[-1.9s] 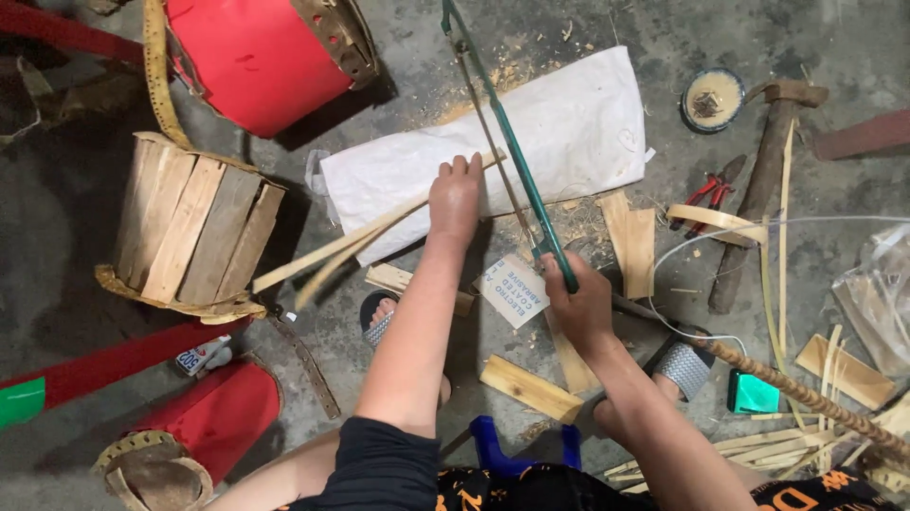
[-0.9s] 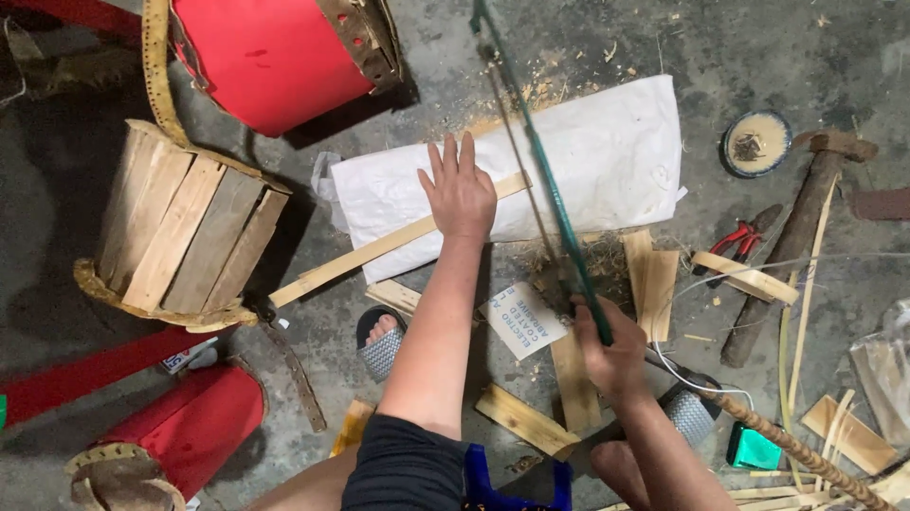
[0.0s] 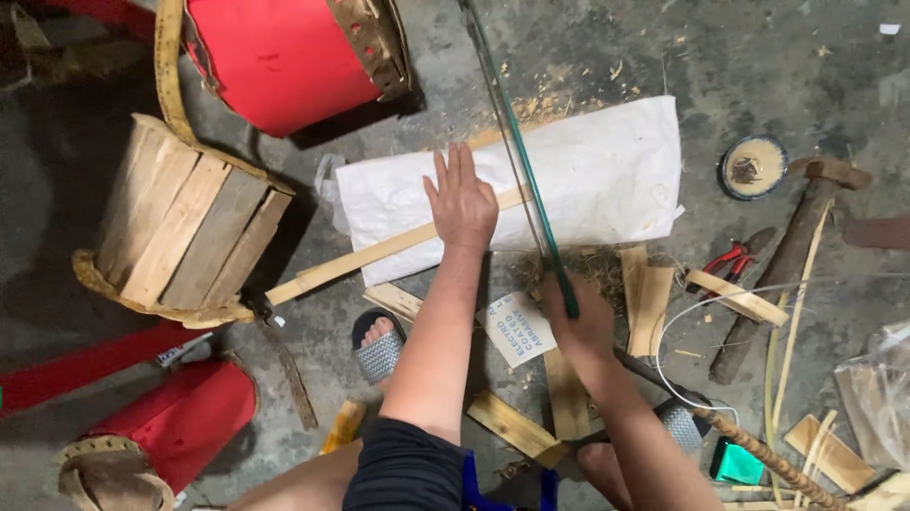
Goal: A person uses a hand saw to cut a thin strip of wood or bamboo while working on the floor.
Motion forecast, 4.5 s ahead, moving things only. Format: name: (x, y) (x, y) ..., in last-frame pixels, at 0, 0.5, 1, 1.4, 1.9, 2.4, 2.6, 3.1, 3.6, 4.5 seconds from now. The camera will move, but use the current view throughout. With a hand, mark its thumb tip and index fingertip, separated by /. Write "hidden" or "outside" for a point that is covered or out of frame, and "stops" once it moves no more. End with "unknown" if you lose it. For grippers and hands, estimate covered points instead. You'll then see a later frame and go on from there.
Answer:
green hacksaw: (518, 156) (518, 145) (524, 158) (516, 192) (544, 211) (531, 172) (532, 170) (537, 192) (532, 160) (538, 166)
left hand: (476, 180)/(463, 145) (476, 181)/(462, 147) (477, 182)/(462, 146) (475, 171)/(459, 140) (466, 163)/(442, 139) stops
right hand: (549, 281)/(543, 284) (549, 267)/(550, 285) (554, 279)/(551, 292) (562, 321)/(564, 321) (585, 354)/(581, 361) (559, 302)/(559, 305) (558, 297)/(554, 313) (565, 334)/(565, 340) (554, 280)/(546, 286) (556, 298)/(552, 295)

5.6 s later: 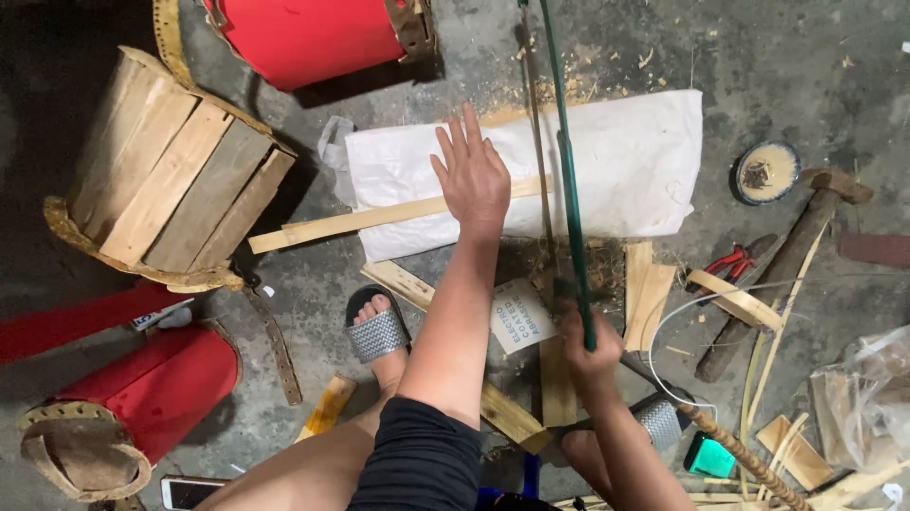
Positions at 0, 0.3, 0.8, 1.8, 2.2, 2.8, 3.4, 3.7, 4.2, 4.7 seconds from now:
green hacksaw: (562, 173) (557, 135) (558, 123) (558, 136) (557, 120) (564, 156) (563, 167) (556, 155) (561, 174) (561, 155)
right hand: (571, 314)/(565, 331) (563, 254)/(555, 275) (551, 238)/(547, 258) (561, 257)/(554, 275) (561, 237)/(549, 258) (564, 292)/(561, 311) (574, 314)/(566, 325) (568, 296)/(562, 305) (573, 318)/(567, 338) (570, 295)/(564, 313)

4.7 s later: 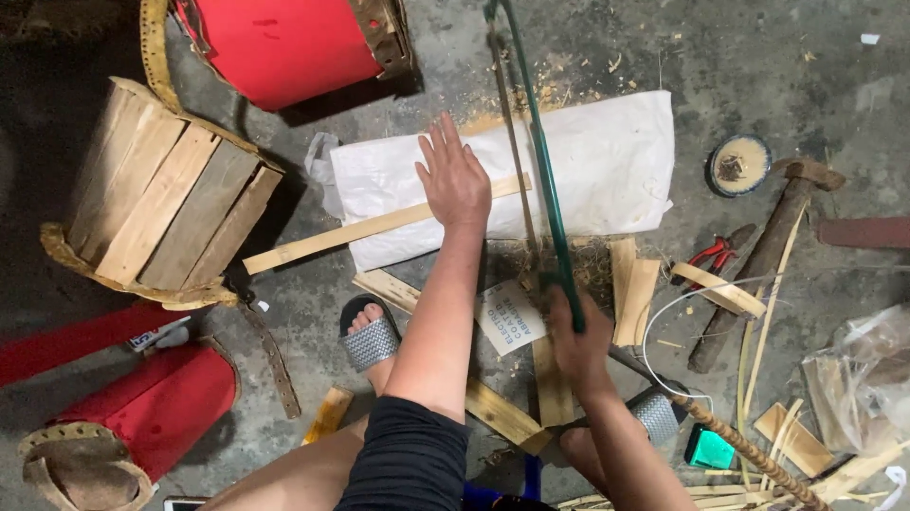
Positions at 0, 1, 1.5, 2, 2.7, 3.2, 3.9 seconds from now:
green hacksaw: (536, 160) (532, 144) (524, 124) (524, 126) (521, 123) (524, 130) (522, 117)
right hand: (552, 294)/(548, 312) (555, 270)/(548, 291) (535, 230)/(527, 250) (531, 249)/(526, 267) (531, 238)/(530, 266) (533, 257)/(531, 272) (533, 231)/(528, 240)

